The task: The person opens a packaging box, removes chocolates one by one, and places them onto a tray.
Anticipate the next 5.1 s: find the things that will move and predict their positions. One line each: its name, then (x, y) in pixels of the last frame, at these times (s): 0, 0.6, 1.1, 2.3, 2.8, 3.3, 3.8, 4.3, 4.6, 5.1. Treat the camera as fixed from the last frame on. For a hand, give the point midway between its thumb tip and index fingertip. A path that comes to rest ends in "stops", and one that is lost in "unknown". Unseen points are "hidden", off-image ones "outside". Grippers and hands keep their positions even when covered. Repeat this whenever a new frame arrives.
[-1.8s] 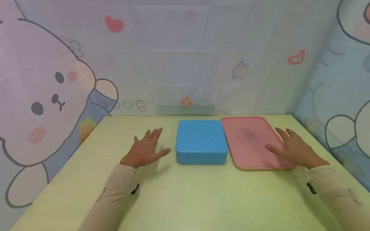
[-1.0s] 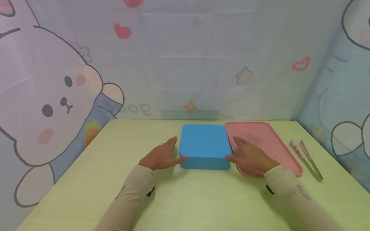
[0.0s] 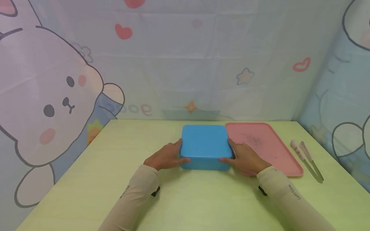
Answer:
blue square box lid: (206, 141) (206, 141) (206, 141) (206, 143) (204, 144) (205, 145) (206, 140) (205, 139) (202, 139) (194, 137)
left hand: (185, 147) (186, 147) (187, 149) (188, 152) (185, 148) (185, 149) (185, 147) (181, 149) (176, 148) (164, 140)
right hand: (221, 146) (220, 148) (221, 148) (220, 151) (220, 146) (218, 148) (221, 145) (221, 143) (219, 142) (212, 140)

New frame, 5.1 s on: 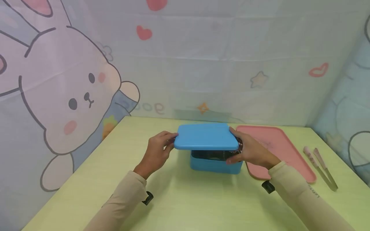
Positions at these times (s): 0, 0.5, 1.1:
blue square box lid: (206, 137) (194, 130) (171, 133)
left hand: (177, 138) (164, 130) (144, 124)
right hand: (224, 141) (216, 136) (195, 134)

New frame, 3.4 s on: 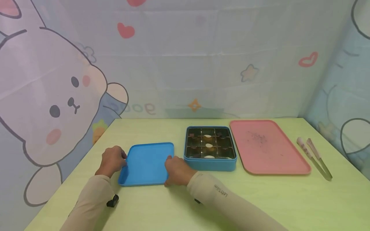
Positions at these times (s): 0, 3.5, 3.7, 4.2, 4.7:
pink-tipped metal tongs: (314, 158) hidden hidden (265, 130) (220, 140)
left hand: (128, 158) (188, 148) unknown

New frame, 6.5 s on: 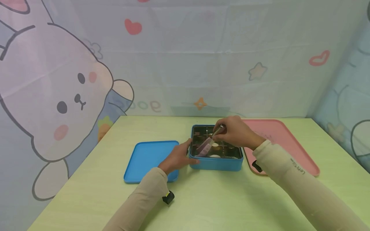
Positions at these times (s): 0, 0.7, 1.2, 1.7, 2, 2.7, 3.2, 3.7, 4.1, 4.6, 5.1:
pink-tipped metal tongs: (211, 140) (212, 143) (217, 141) (228, 130) (242, 123) (270, 125) (263, 129) (264, 130) (264, 125) (242, 122) (223, 130)
right hand: (210, 136) (212, 138) (220, 134) (232, 125) (247, 119) (270, 122) (263, 126) (265, 128) (265, 123) (247, 120) (226, 126)

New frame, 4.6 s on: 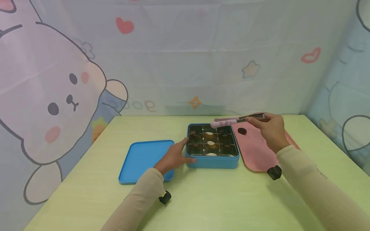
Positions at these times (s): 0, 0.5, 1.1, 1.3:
pink-tipped metal tongs: (238, 120) (219, 128) (209, 132) (207, 132)
right hand: (243, 118) (221, 124) (208, 128) (205, 129)

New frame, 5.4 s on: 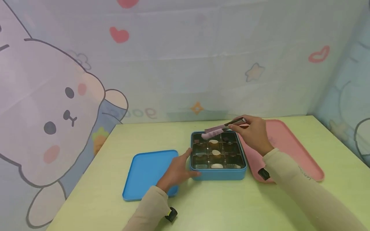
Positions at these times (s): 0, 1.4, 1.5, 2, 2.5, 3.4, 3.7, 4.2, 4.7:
pink-tipped metal tongs: (224, 128) (255, 115) (263, 115) (286, 118) (301, 121) (304, 130) (303, 131) (306, 128) (255, 138)
brown square chocolate: (197, 142) (228, 120) (234, 120) (255, 121) (270, 123) (279, 134) (278, 135) (278, 135) hidden
right hand: (227, 124) (258, 111) (264, 112) (288, 115) (301, 119) (305, 127) (304, 128) (307, 125) (264, 131)

